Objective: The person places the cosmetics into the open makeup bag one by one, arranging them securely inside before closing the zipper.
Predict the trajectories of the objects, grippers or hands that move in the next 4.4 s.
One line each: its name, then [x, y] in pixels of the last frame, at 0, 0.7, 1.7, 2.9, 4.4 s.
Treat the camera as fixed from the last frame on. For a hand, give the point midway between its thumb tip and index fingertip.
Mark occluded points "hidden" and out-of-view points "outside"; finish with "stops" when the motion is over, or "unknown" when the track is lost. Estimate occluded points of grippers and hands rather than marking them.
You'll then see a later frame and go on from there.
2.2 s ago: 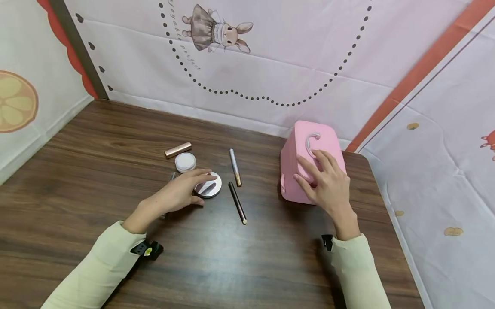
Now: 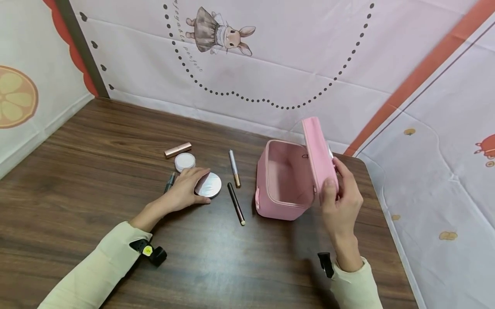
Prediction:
pink makeup bag: [292, 176] [301, 176] [303, 176] stops
round silver compact: [207, 185] [208, 185] [207, 184] [208, 185] [227, 176]
left hand: [206, 185] [206, 185] [204, 184] [205, 185] [224, 177]
right hand: [330, 169] [357, 172] [367, 177] [371, 180] [371, 180]

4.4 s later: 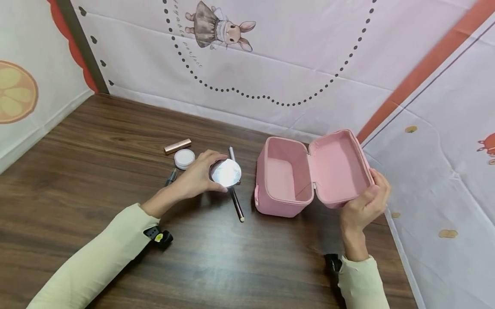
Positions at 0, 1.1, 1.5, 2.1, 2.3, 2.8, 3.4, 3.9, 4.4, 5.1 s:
round silver compact: [226, 173] [265, 164] [280, 165] [289, 173] [289, 174] [293, 180] [290, 188] [287, 194] stops
left hand: [223, 174] [265, 165] [278, 167] [286, 173] [287, 175] [288, 179] [283, 180] [281, 185] [283, 187] [288, 187]

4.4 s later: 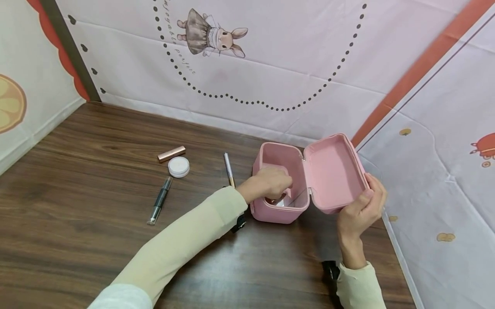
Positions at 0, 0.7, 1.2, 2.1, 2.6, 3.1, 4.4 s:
left hand: [278, 193] [284, 192] [286, 184] [216, 159] [190, 155] [179, 161] [179, 167]

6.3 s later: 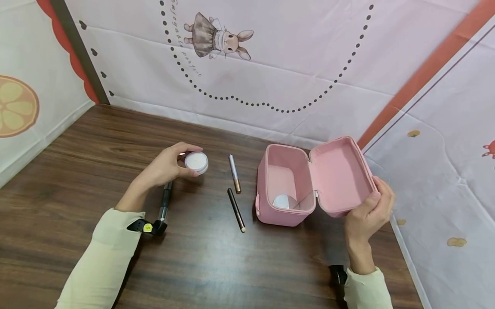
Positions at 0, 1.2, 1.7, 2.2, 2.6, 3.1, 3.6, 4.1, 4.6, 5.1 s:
small white round jar: [196, 162] [217, 169] [251, 167] [274, 166] [284, 167] [289, 171] [295, 176] [295, 182] stops
left hand: [196, 162] [217, 170] [251, 167] [275, 168] [285, 169] [288, 173] [291, 175] [289, 181] stops

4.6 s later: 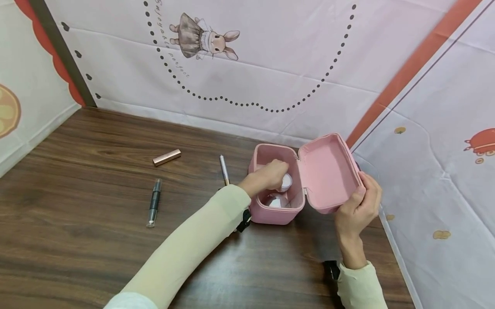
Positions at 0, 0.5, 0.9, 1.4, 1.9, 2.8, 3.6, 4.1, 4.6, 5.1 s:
left hand: [279, 181] [278, 181] [278, 180] [282, 180] [283, 177] [254, 174] [186, 164] [159, 170] [148, 179] [157, 189]

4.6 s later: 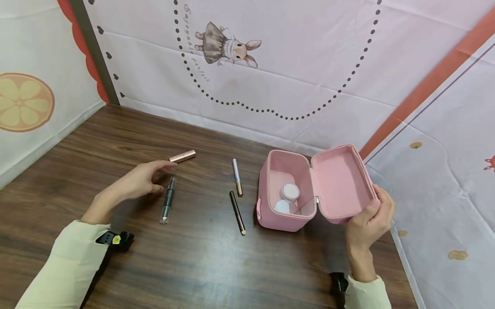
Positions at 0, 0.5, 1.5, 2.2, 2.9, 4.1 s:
dark makeup stick with clear caps: [168, 200] [173, 199] [184, 198] [187, 199] [190, 199] [203, 186]
left hand: [166, 177] [173, 186] [179, 194] [181, 198] [184, 196] [197, 185]

